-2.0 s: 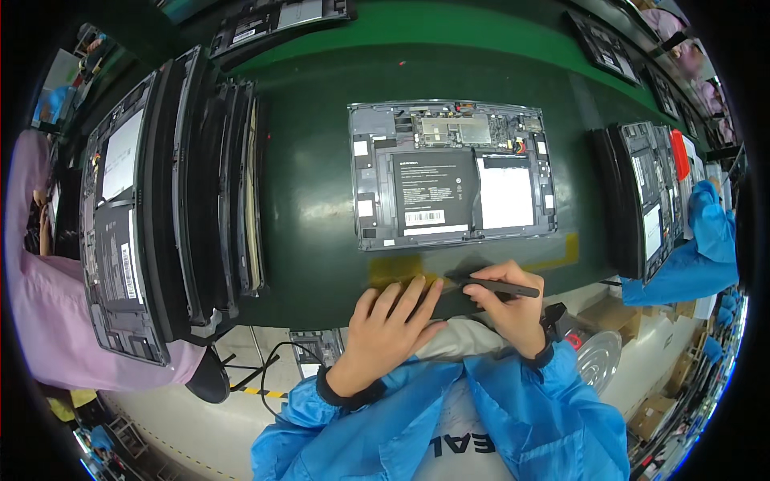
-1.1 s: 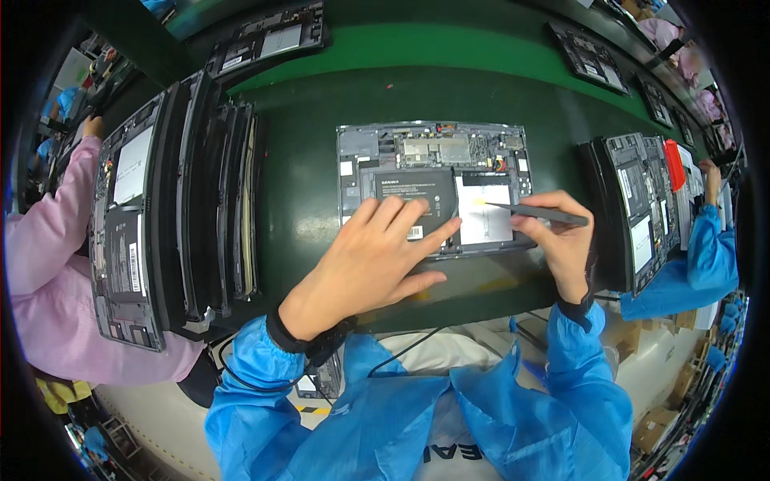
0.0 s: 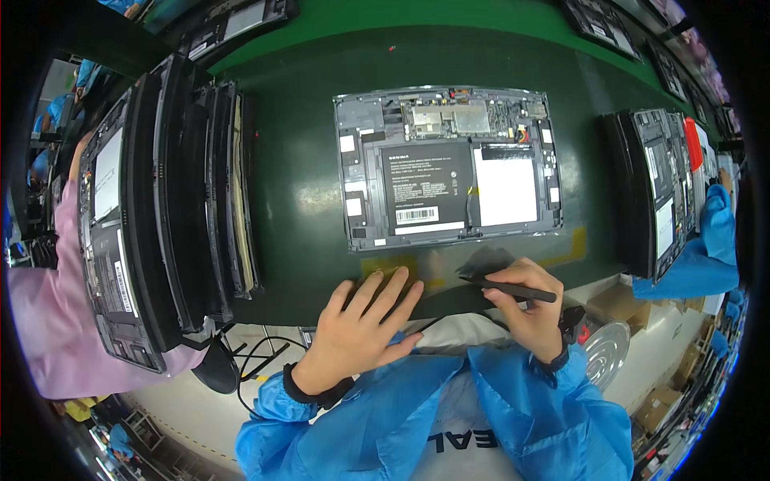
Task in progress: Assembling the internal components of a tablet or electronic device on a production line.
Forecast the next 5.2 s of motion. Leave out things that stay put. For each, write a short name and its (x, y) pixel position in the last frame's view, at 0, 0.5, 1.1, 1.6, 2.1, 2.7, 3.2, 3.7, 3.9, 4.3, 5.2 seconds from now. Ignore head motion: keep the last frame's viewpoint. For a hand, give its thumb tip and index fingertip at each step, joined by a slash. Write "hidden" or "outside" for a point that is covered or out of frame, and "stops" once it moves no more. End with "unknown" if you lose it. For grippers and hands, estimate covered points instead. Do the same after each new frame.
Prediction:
black tweezers: (511, 290) (492, 307) (600, 149) (524, 76) (506, 79) (552, 100) (565, 100) (562, 109) (574, 107) (637, 165) (509, 157)
open tablet chassis: (448, 168) (448, 168) (448, 168) (448, 168) (448, 168) (448, 168) (389, 104) outside stops
open tablet chassis: (602, 24) (602, 24) (602, 24) (602, 24) (602, 24) (602, 24) (602, 24) (602, 24) (589, 5) (547, 25) (443, 169)
small yellow tape piece: hidden hidden (546, 154) (513, 135) (507, 139) hidden hidden hidden hidden hidden hidden
left hand: (417, 331)/(422, 288) (423, 329)/(430, 285) (441, 283)/(457, 220) (503, 195)/(522, 160) (501, 196)/(517, 159) (405, 176)/(361, 116) (309, 86)/(280, 47) outside outside (403, 13)/(405, 20) (450, 215)/(463, 180)
right hand: (484, 292)/(492, 278) (466, 300)/(467, 282) (598, 157)/(599, 120) (527, 82)/(526, 55) (505, 95)/(507, 67) (546, 98)/(542, 80) (565, 102)/(562, 83) (559, 110)/(561, 91) (572, 108)/(574, 89) (638, 169)/(643, 133) (541, 165)/(545, 154)

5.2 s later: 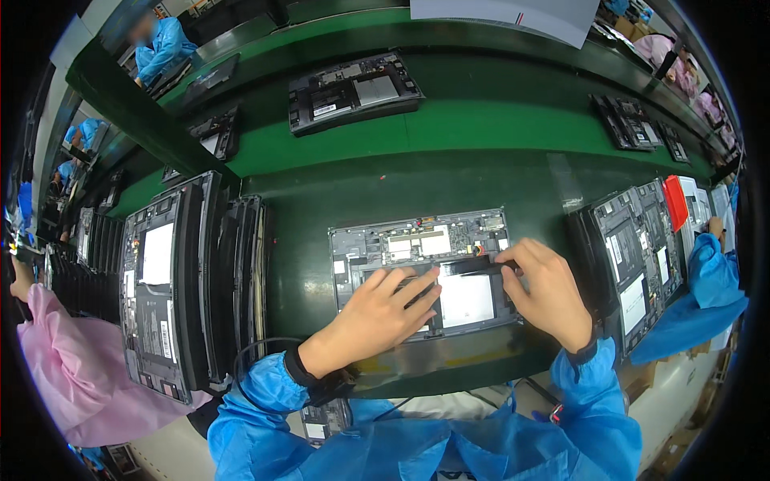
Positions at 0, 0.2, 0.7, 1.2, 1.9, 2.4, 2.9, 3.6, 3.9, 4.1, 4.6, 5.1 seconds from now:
black tweezers: (475, 266) (464, 255) (452, 261) (454, 261) (470, 256) (472, 254) (476, 250) (460, 289) (449, 288) (437, 353) (451, 358) (421, 366)
left hand: (425, 314)/(435, 287) (424, 314)/(436, 287) (421, 316)/(436, 284) (420, 317)/(435, 284) (421, 317)/(437, 283) (423, 314)/(437, 281) (420, 312)/(436, 279) (422, 309)/(438, 278) (423, 318)/(435, 280) (411, 378)/(421, 356) (404, 394)/(391, 364) (404, 397)/(394, 367)
right hand: (503, 270)/(507, 260) (476, 262)/(481, 248) (471, 268)/(475, 253) (471, 269)/(476, 255) (475, 257)/(485, 251) (466, 255)/(476, 254) (467, 248)/(477, 241) (468, 273)/(448, 256) (464, 284)/(445, 258) (457, 368)/(439, 332) (421, 369)/(426, 356) (397, 361)/(399, 351)

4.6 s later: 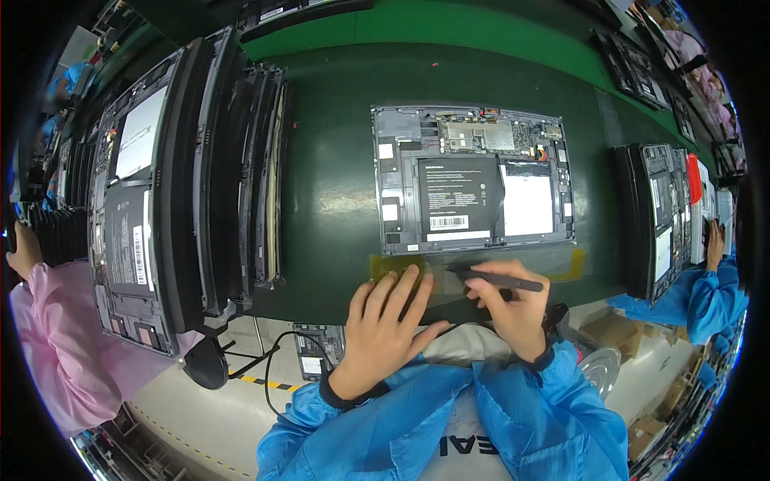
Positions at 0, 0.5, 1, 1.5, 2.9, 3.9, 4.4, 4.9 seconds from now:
black tweezers: (499, 280) (472, 287) (589, 238) (545, 214) (546, 329) (537, 99) (530, 99) (547, 114)
small yellow tape piece: hidden hidden (529, 220) (498, 200) (500, 198) hidden hidden hidden
left hand: (438, 323)/(430, 284) (436, 326)/(431, 289) (460, 292)/(478, 246) (477, 267)/(494, 215) (407, 301)/(427, 275) (517, 197)/(537, 174) (518, 200)/(537, 170) (391, 194)/(348, 148)
right hand: (464, 291)/(469, 276) (441, 280)/(446, 267) (559, 245)/(567, 225) (527, 223)/(529, 207) (510, 319)/(533, 297) (538, 107)/(537, 78) (530, 112)/(534, 84) (547, 112)/(545, 99)

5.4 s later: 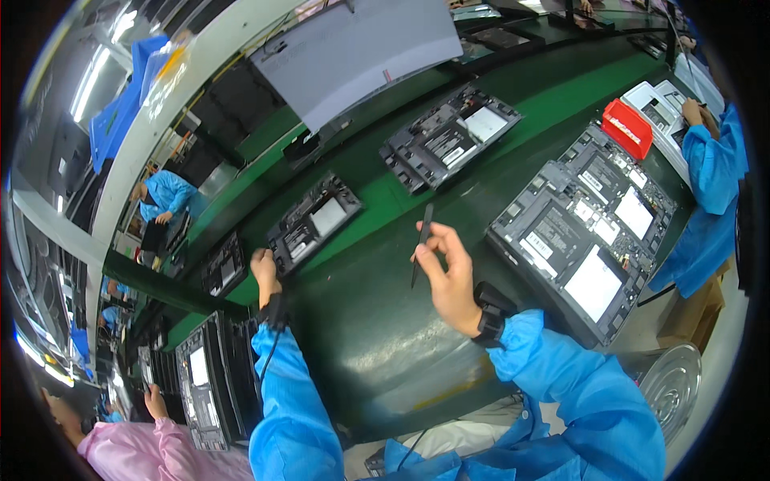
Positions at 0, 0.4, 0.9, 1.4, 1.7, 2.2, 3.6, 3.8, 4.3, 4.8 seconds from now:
black tweezers: (421, 244) (430, 248) (428, 243) (418, 275) (465, 305) (472, 327) (412, 307) (420, 314) (385, 316) (386, 321)
open tablet chassis: (457, 132) (457, 132) (463, 134) (407, 191) (379, 336) (362, 357) (365, 341) stops
open tablet chassis: (411, 162) (411, 162) (417, 159) (397, 207) (381, 336) (345, 351) hidden hidden hidden hidden
left hand: (272, 247)/(271, 241) (371, 159)/(361, 171) (405, 146)/(407, 154) (347, 220)/(354, 222) (320, 360)/(324, 346) (341, 404)/(313, 370) (368, 380)/(361, 351) (379, 367)/(375, 342) (382, 368)/(380, 342) unknown
right hand: (417, 250)/(420, 229) (422, 255)/(426, 232) (419, 256)/(422, 234) (416, 284)/(418, 251) (459, 321)/(459, 285) (470, 331)/(470, 304) (421, 313)/(426, 294) (430, 321)/(429, 306) (401, 317)/(392, 304) (403, 322)/(394, 308)

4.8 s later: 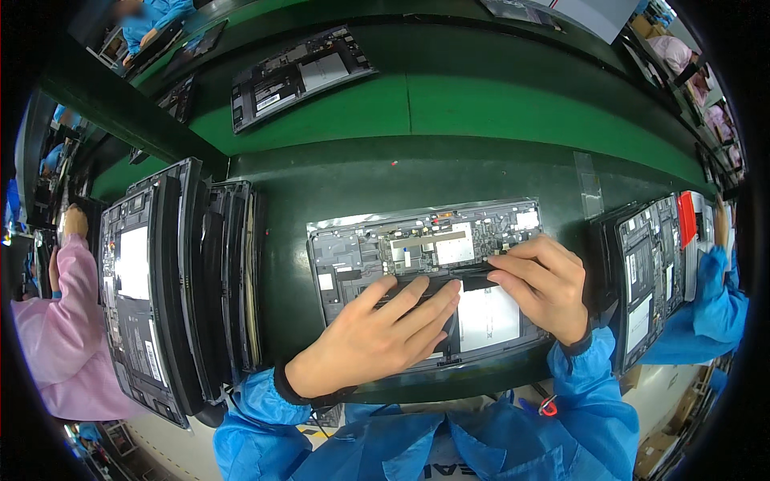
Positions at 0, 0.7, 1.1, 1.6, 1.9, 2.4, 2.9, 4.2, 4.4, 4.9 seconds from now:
black tweezers: (469, 268) (471, 267) (486, 267) (497, 257) (479, 227) (477, 296) (475, 308) (427, 391) (453, 406) (528, 313)
right hand: (491, 278)/(495, 258) (492, 274)/(496, 257) (500, 270)/(512, 264) (488, 260)/(499, 256) (479, 258)/(498, 232) (482, 277)/(472, 260) (487, 313)/(463, 275) (404, 382)/(408, 373) (424, 398)/(444, 392) (503, 325)/(511, 305)

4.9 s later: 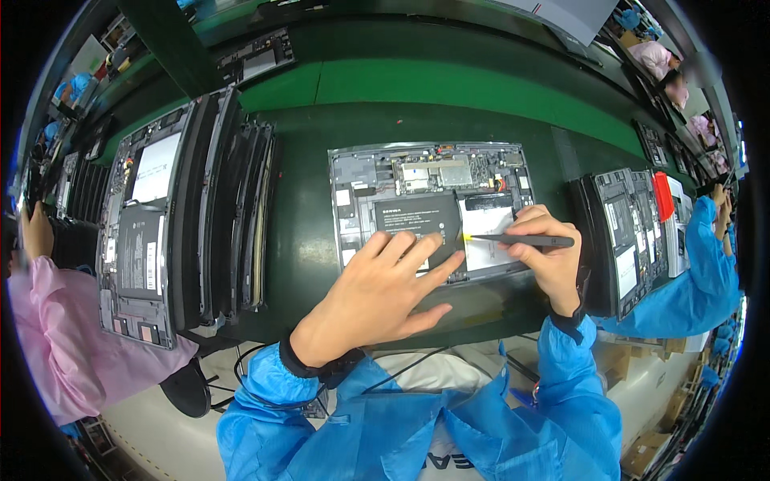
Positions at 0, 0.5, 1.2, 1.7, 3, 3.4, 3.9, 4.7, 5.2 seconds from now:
black tweezers: (523, 239) (543, 231) (432, 325) (601, 244) (493, 132) (508, 163) (575, 156) (488, 193) (469, 199)
open tablet chassis: (433, 215) (433, 215) (433, 215) (433, 215) (433, 215) (433, 215) (443, 94) (439, 61) (439, 61)
left hand: (439, 308)/(462, 259) (456, 309)/(457, 262) (410, 373)/(402, 332) (409, 367)/(417, 323) (481, 234)/(498, 200) (343, 243)/(304, 195) (369, 64)/(356, 50) (428, 257)/(438, 226) (432, 258)/(444, 227)
right hand: (502, 253)/(507, 234) (515, 241)/(522, 228) (405, 322)/(409, 311) (592, 241)/(594, 226) (491, 139)/(499, 112) (517, 157)/(509, 141) (578, 153)/(578, 138) (490, 195)/(504, 184) (486, 207)/(493, 193)

